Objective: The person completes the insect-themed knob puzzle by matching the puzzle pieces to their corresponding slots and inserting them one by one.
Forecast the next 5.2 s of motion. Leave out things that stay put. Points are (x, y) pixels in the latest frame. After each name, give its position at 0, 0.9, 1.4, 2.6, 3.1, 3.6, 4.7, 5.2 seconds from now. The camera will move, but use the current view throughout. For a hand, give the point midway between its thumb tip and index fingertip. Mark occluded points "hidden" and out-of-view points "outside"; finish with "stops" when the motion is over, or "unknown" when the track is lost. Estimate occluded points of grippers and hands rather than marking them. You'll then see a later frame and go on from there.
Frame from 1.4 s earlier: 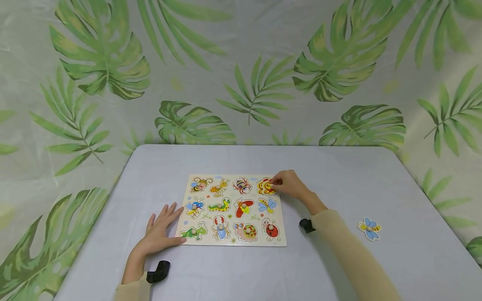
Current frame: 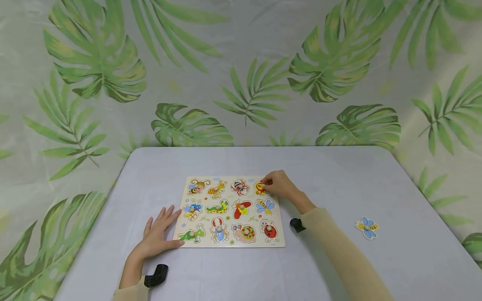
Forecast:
right hand: (265, 185) (277, 186) (287, 189) (321, 200) (340, 206) (357, 215) (368, 228) (369, 226)

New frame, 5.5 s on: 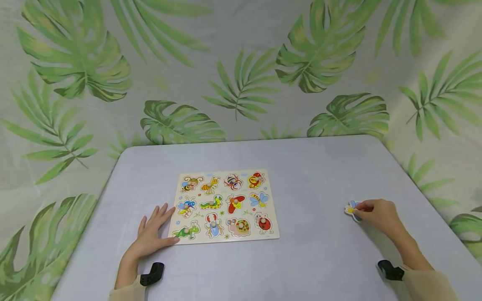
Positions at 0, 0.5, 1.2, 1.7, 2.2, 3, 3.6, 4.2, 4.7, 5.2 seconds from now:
blue-winged dragonfly puzzle piece: (354, 210) (345, 205) (330, 199) (317, 197) (302, 195) (285, 193) (273, 195) (263, 197) (259, 198) (257, 198)
right hand: (357, 211) (348, 207) (334, 201) (323, 198) (308, 195) (291, 194) (280, 195) (270, 197) (265, 198) (262, 199)

